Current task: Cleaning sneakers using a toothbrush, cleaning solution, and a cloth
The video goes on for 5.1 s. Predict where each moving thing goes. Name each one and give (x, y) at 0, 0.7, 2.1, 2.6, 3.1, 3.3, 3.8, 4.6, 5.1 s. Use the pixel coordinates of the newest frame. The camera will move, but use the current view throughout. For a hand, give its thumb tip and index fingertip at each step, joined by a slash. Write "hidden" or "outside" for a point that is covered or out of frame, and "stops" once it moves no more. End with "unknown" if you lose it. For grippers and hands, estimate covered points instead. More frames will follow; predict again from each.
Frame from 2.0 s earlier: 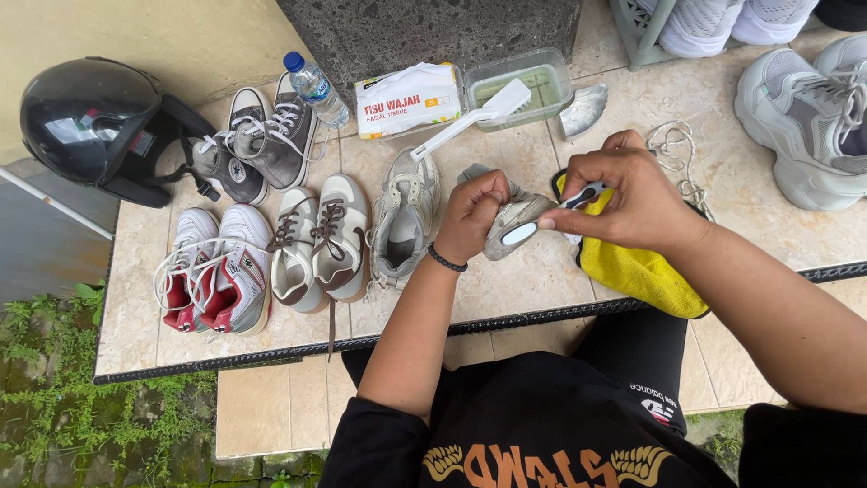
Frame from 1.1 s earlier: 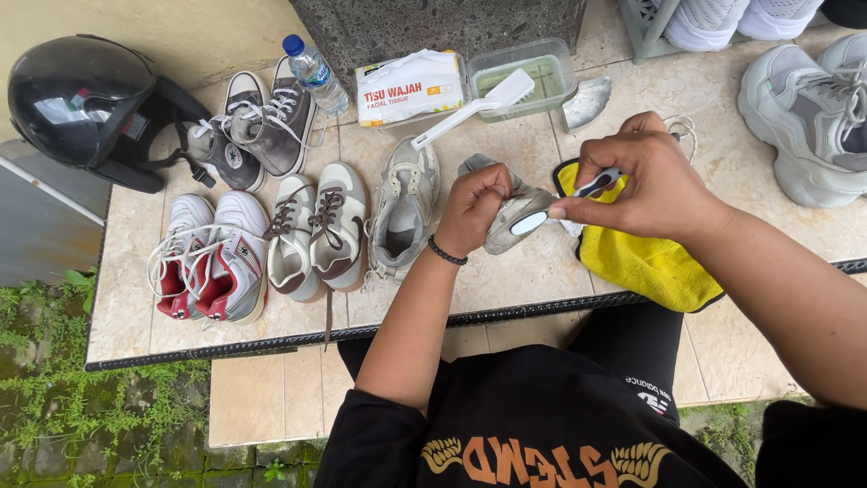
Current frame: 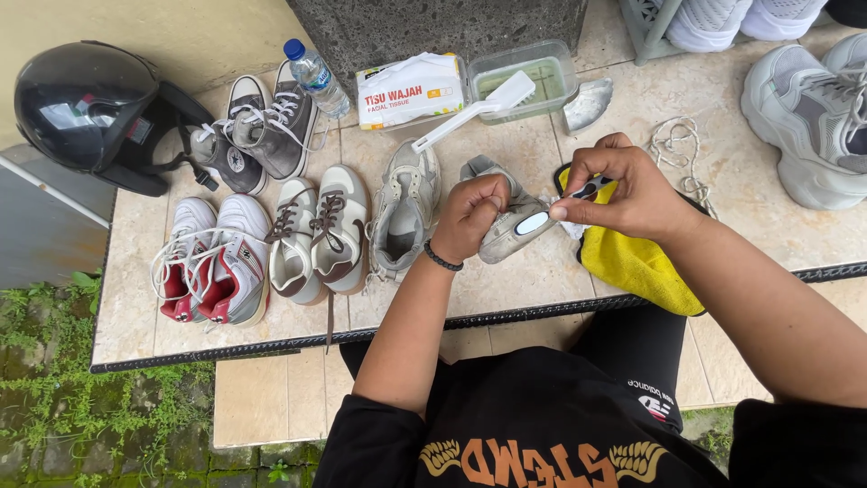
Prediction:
unlaced grey-white sneaker: (507, 214) (503, 216) (504, 217) (476, 200) (485, 204) (481, 202) (495, 212) (507, 219) (520, 215)
blue and white toothbrush: (576, 197) (573, 204) (573, 206) (577, 179) (608, 166) (602, 165) (579, 158) (590, 186) (607, 160)
small crumpled tissue: (572, 229) hidden hidden (555, 214) (566, 187) (568, 192) (539, 189) (558, 218) (572, 200)
left hand: (501, 198)/(498, 214) (497, 204)/(493, 219) (494, 204)/(486, 224) (446, 181)/(449, 198) (453, 175)/(466, 186) (444, 171)/(459, 181) (471, 183)/(484, 195) (490, 195)/(501, 213) (499, 186)/(509, 204)
right hand: (550, 214)/(569, 200) (549, 224)/(562, 213) (549, 222)/(562, 217) (554, 215)/(567, 193) (573, 181)/(572, 173) (572, 182)/(571, 173) (524, 189)/(528, 168) (530, 211)/(538, 197) (546, 186)/(558, 180)

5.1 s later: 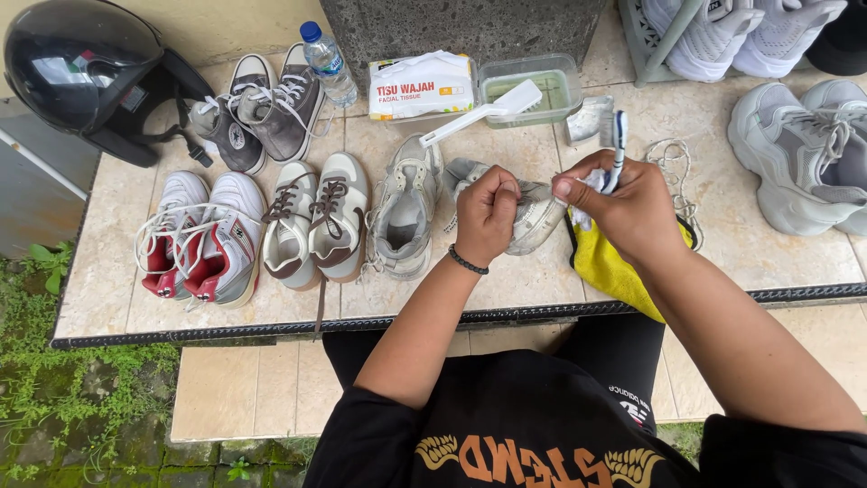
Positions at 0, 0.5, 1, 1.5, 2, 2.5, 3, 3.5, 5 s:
unlaced grey-white sneaker: (526, 213) (519, 205) (508, 202) (528, 171) (551, 166) (545, 164) (522, 179) (508, 197) (496, 233)
blue and white toothbrush: (615, 165) (630, 180) (593, 207) (621, 177) (631, 185) (648, 194) (656, 169) (597, 188) (581, 163)
small crumpled tissue: (583, 198) (584, 197) (553, 191) (583, 181) (605, 186) (607, 195) (597, 183) (564, 194) (551, 194)
left hand: (508, 183)/(515, 201) (497, 170)/(503, 187) (485, 166)/(494, 181) (501, 136)/(509, 151) (530, 131)/(536, 143) (521, 128)/(528, 140) (503, 138)/(513, 149) (494, 156)/(502, 171) (489, 233)/(490, 250)
right hand: (554, 185)/(565, 181) (550, 190)/(566, 182) (520, 195)/(537, 183) (546, 172)/(563, 160) (569, 180)/(585, 170) (572, 178)/(588, 171) (578, 156)/(586, 156) (531, 177)/(548, 174) (548, 171)/(553, 177)

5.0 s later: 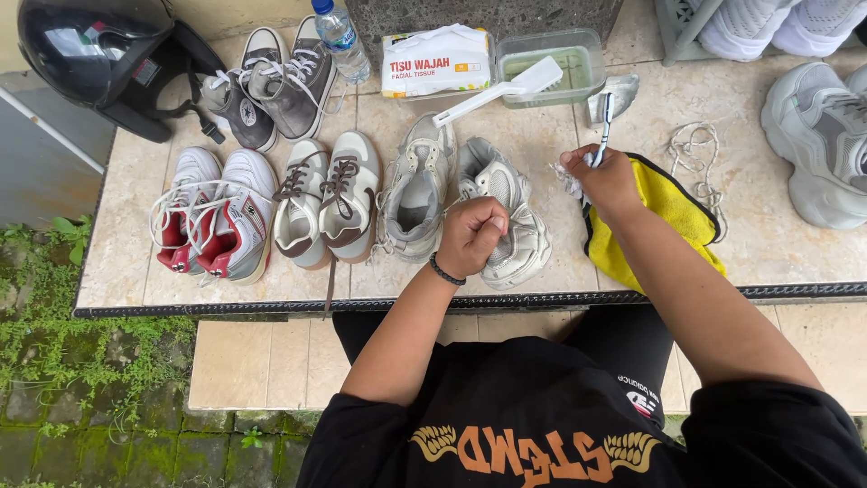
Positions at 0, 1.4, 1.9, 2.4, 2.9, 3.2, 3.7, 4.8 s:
unlaced grey-white sneaker: (509, 217) (486, 194) (490, 194) (492, 190) (491, 197) (501, 192) (522, 164) (491, 127)
blue and white toothbrush: (601, 146) outside outside outside (601, 137) (579, 150) (615, 115) (595, 151)
small crumpled tissue: (569, 178) (546, 166) stops
white tissue sheet: hidden (433, 34) outside outside (519, 171) (500, 159) (519, 109) (544, 156)
facial tissue pack: (436, 64) (436, 64) (431, 47) (432, 61) (437, 67) stops
left hand: (503, 216)/(503, 235) (476, 186)/(482, 202) (472, 189)/(479, 201) (474, 181)/(481, 194) (469, 159)/(484, 153) (483, 145)/(491, 144) (510, 130)/(522, 122) (475, 104)/(450, 83)
right hand: (566, 154)/(571, 160) (444, 21)/(443, 16) outside outside (535, 171)/(547, 160) (528, 147)/(528, 150) (549, 112)/(554, 105) (549, 158)/(558, 157)

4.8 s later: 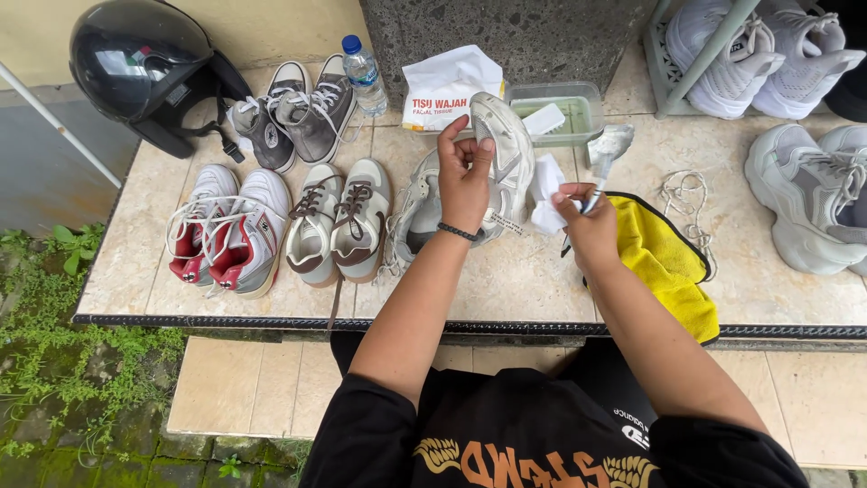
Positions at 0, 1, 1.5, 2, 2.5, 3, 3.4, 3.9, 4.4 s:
unlaced grey-white sneaker: (501, 163) (550, 242) (510, 234) (508, 235) (505, 232) (514, 235) stops
blue and white toothbrush: (596, 190) (706, 222) (622, 217) (555, 243) (605, 237) (568, 240) (578, 243) (568, 199) (552, 252)
white tissue sheet: (549, 192) (643, 207) (568, 211) (536, 251) (568, 229) (540, 244) (545, 245) (536, 194) (551, 261)
left hand: (488, 141)/(466, 121) (574, 288)/(606, 296) (497, 230)/(509, 209) (510, 219)/(506, 205) (488, 201)/(497, 184) (499, 224)/(491, 227) (508, 230)/(505, 205) (521, 209)/(519, 204) (514, 199)/(515, 195)
right hand: (553, 194)/(562, 194) (676, 206)/(678, 212) (587, 205)/(589, 201) (530, 260)/(535, 247) (563, 248)/(569, 240) (540, 265)/(545, 255) (544, 263)/(551, 257) (533, 209)/(540, 204) (543, 269)/(548, 265)

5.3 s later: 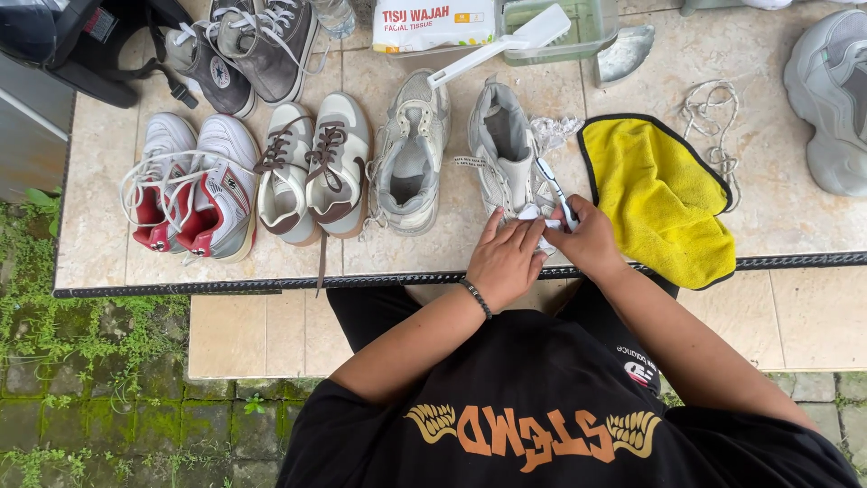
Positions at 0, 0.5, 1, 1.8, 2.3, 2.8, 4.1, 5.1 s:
unlaced grey-white sneaker: (509, 165) (508, 169) (517, 184) (502, 201) (502, 204) (500, 202) (511, 204) (521, 203)
blue and white toothbrush: (559, 198) (591, 199) (618, 174) (577, 232) (564, 263) (551, 216) (553, 157) (566, 155)
white tissue sheet: (539, 225) (548, 219) (575, 186) (566, 147) stops
left hand: (545, 255)/(542, 219) (553, 254)/(545, 230) (540, 145)/(514, 141) (490, 184)/(482, 156) (498, 160)/(481, 153) (480, 160)/(468, 150) (494, 163)/(480, 146) (507, 162)/(496, 141)
right hand: (545, 233)/(556, 221) (566, 227)/(573, 216) (597, 205)/(592, 195) (579, 241)/(569, 221) (578, 283)/(566, 250) (563, 237)/(552, 209) (567, 184)/(559, 155) (579, 176)/(570, 150)

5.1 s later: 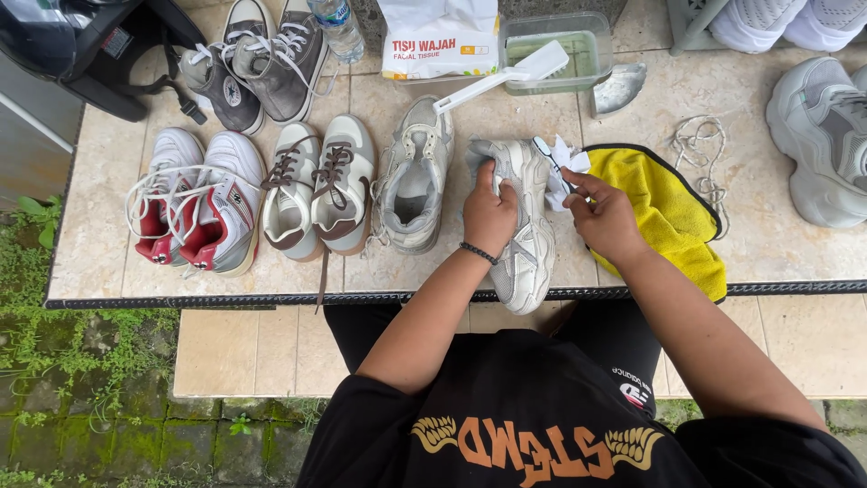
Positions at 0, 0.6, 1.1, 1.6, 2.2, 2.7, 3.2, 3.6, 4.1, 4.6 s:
unlaced grey-white sneaker: (519, 221) (514, 218) (512, 219) (516, 220) (514, 218) (516, 219) (515, 218) (521, 219) (508, 216) (543, 216)
blue and white toothbrush: (562, 176) (557, 190) (578, 167) (549, 136) (588, 126) (546, 150) (596, 134) (553, 153) (600, 136) (597, 162)
white tissue sheet: (566, 169) (566, 169) (558, 173) (532, 151) (562, 143) (533, 164) (567, 165) (571, 150) (588, 158) (595, 160)
left hand: (506, 181)/(495, 162) (501, 179)/(487, 160) (496, 179)/(483, 159) (497, 178)/(485, 159) (494, 180)/(481, 162) (494, 176)/(482, 160) (497, 177)/(482, 162) (510, 193)/(488, 155) (465, 248)/(513, 200) (507, 258)/(524, 235)
right hand: (575, 197)/(567, 171) (568, 217)/(561, 191) (561, 190)/(566, 183) (523, 163)/(540, 163) (569, 149)/(571, 149) (525, 165)/(541, 168) (569, 154)/(587, 161) (538, 176)/(547, 157) (588, 160)/(592, 140) (605, 183)/(607, 163)

